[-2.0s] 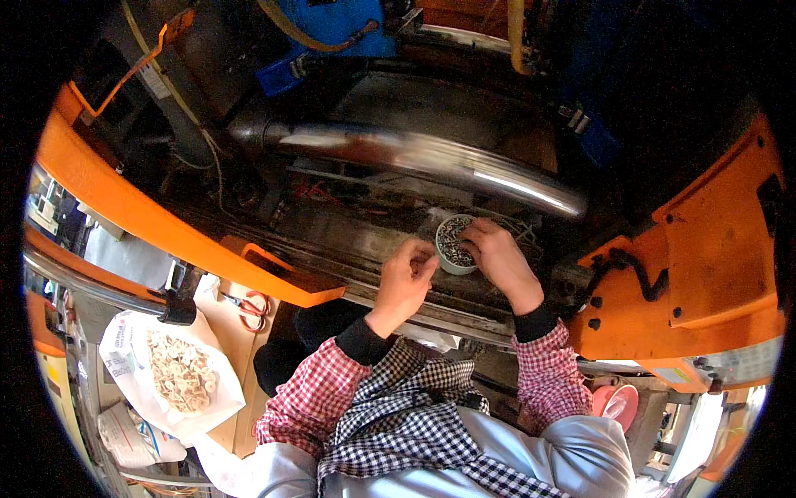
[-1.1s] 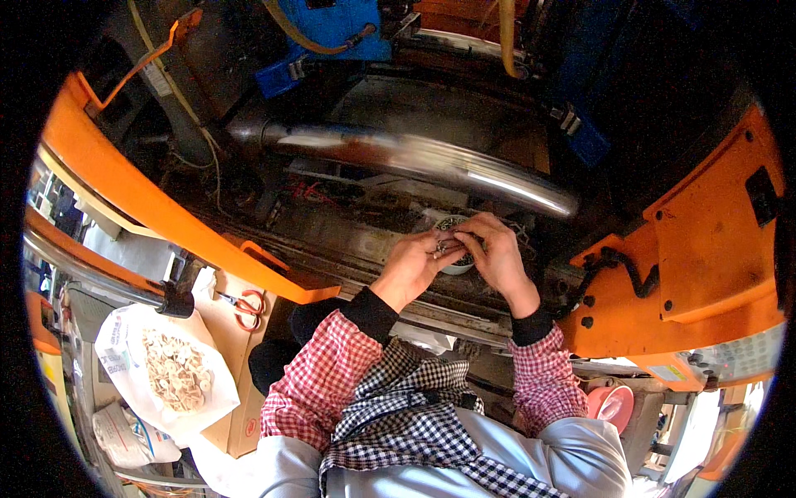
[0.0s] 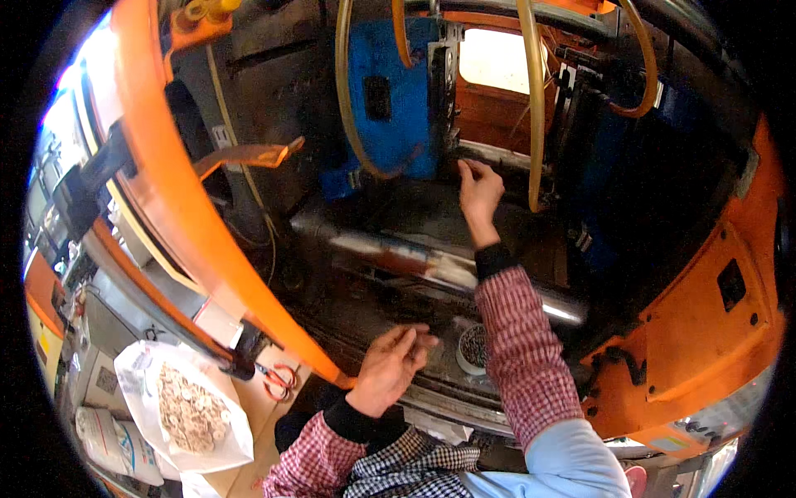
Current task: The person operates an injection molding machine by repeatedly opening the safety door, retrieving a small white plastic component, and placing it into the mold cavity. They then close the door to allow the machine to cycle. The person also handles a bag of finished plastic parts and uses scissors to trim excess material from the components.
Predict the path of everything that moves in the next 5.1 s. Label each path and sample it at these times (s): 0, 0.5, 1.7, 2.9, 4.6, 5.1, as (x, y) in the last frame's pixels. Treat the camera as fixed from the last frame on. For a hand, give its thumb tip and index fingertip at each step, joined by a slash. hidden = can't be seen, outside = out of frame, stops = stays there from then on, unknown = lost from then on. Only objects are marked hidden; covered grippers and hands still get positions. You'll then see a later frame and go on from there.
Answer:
handful of small metal inserts: (417, 342) hidden hidden hidden (407, 354) (400, 325)
left hand: (413, 331)/(426, 331) (402, 341)/(418, 348) (412, 354)/(418, 349) (397, 341)/(413, 331) (398, 324)/(419, 333) (389, 325)/(406, 331)
right hand: (465, 163)/(469, 163) (450, 131)/(455, 134) (451, 138)/(453, 127) (456, 112)/(460, 112) (432, 297)/(431, 292) (407, 327)/(401, 319)

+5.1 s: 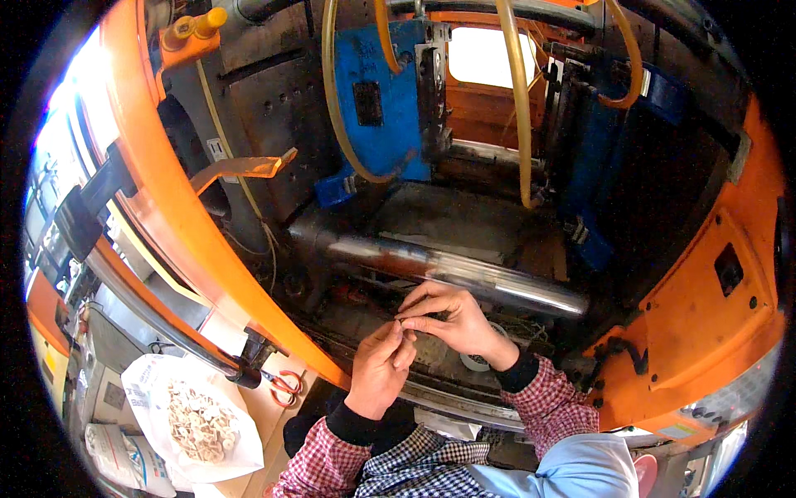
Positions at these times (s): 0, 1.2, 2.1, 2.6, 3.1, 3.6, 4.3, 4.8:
handful of small metal inserts: (402, 324) hidden hidden (400, 347) (458, 365) (477, 349) hidden hidden
left hand: (391, 324)/(409, 330) (394, 355)/(411, 354) (397, 364)/(409, 356) (376, 333)/(406, 328) (452, 341)/(467, 339) (473, 339)/(485, 330) (461, 347)/(453, 320) (224, 351)/(186, 331)
right hand: (409, 325)/(403, 318) (450, 86)/(456, 86) (445, 98)/(443, 86) (411, 361)/(406, 350) (470, 372)/(467, 362) (487, 356)/(485, 346) (475, 272)/(474, 265) (450, 77)/(460, 71)

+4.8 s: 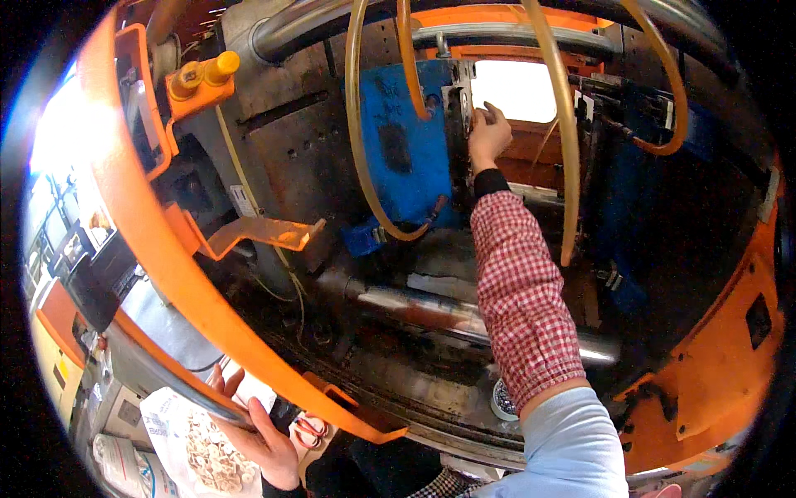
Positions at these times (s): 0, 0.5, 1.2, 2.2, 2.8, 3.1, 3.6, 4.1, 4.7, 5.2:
orange sliding safety door: (168, 280) (151, 294) (150, 291) (304, 245) (359, 433) (363, 443) (234, 368) stops
left hand: (250, 402)/(211, 379) (244, 407)/(215, 389) (250, 407)/(223, 388) (389, 464)/(387, 453) outside/(669, 486) outside/(682, 479) outside outside (230, 449)/(222, 442) (265, 447)/(263, 440)
right hand: (476, 117)/(485, 110) (469, 107)/(476, 99) (468, 106)/(473, 94) outside outside outside outside (352, 484)/(365, 483) stops

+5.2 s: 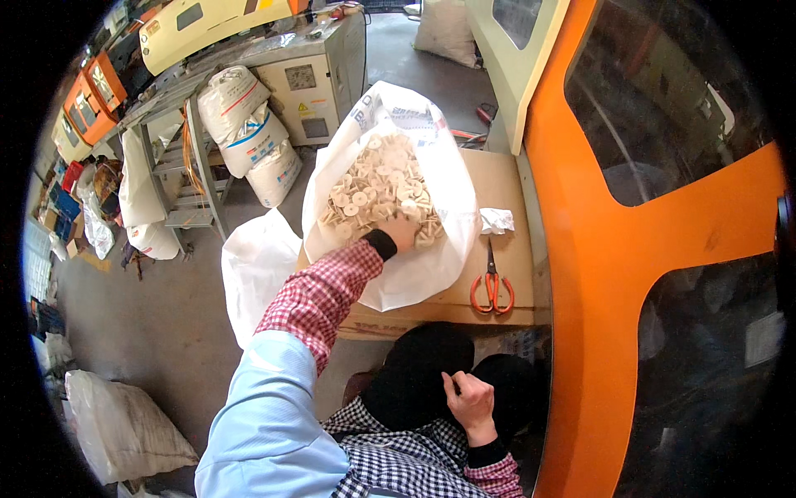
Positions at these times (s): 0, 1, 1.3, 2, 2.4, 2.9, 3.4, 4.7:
white bag of plastic parts: (389, 197) (389, 193) (393, 150) (388, 179) (386, 181) (386, 188) (391, 198) (398, 207)
left hand: (409, 238)/(413, 230) (354, 263)/(352, 263) (356, 186)/(355, 158) (364, 172)/(368, 153) (438, 197)/(440, 187) (335, 313)/(342, 265) (363, 300)/(371, 267) (319, 201)/(326, 210)
right hand: (446, 375)/(457, 384) (458, 236)/(472, 227) (475, 158)/(466, 165) (469, 216)/(462, 213) (460, 242)/(468, 217) (404, 269)/(400, 245) (425, 267)/(427, 249) (490, 218)/(475, 235)

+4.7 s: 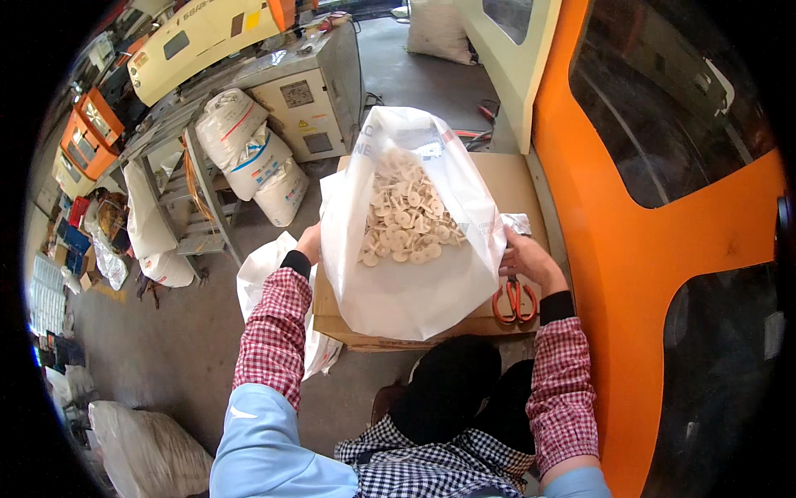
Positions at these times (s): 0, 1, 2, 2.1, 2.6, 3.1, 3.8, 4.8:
white bag of plastic parts: (413, 222) (412, 225) (412, 225) (412, 225) (412, 225) (411, 227) (415, 238) (428, 256)
red-handled scissors: (514, 296) (514, 296) (508, 282) (503, 277) (527, 303) stops
left hand: (332, 221)/(340, 229) (353, 269)/(337, 250) (511, 319)/(518, 293) (511, 315)/(516, 295) (513, 338)/(523, 312) (338, 266)/(334, 238) (427, 334)/(439, 307) outside
right hand: (506, 227)/(492, 244) (524, 226)/(523, 220) (517, 395)/(519, 389) (516, 421)/(519, 415) outside (459, 316)/(460, 297) (454, 337)/(462, 323) unknown

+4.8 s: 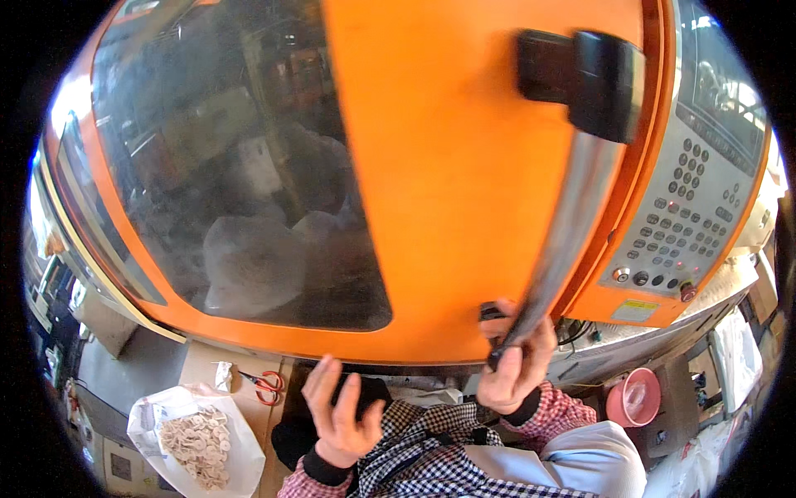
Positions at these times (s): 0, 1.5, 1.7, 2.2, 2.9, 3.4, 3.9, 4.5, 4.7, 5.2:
orange sliding safety door: (336, 181) (175, 282) stops
white molded sprue with round parts: hidden hidden hidden hidden (332, 102) (352, 102) (345, 175) (304, 415) (296, 428) (275, 444)
left hand: (376, 402)/(351, 374) (390, 310)/(397, 312) (399, 291)/(416, 293) (409, 297)/(418, 294) (407, 307)/(410, 292) (421, 312)/(426, 294) (387, 327)/(400, 323) (298, 424)/(313, 414) (299, 432)/(308, 425) (295, 446)/(297, 443)
right hand: (511, 354)/(542, 308) (425, 295)/(423, 289) (421, 296)/(418, 291) (428, 289)/(424, 283) (377, 209)/(379, 209) (363, 103)/(362, 106) (379, 185)/(369, 200) (359, 420)/(346, 410) (358, 431)/(341, 422) (354, 442)/(332, 434)

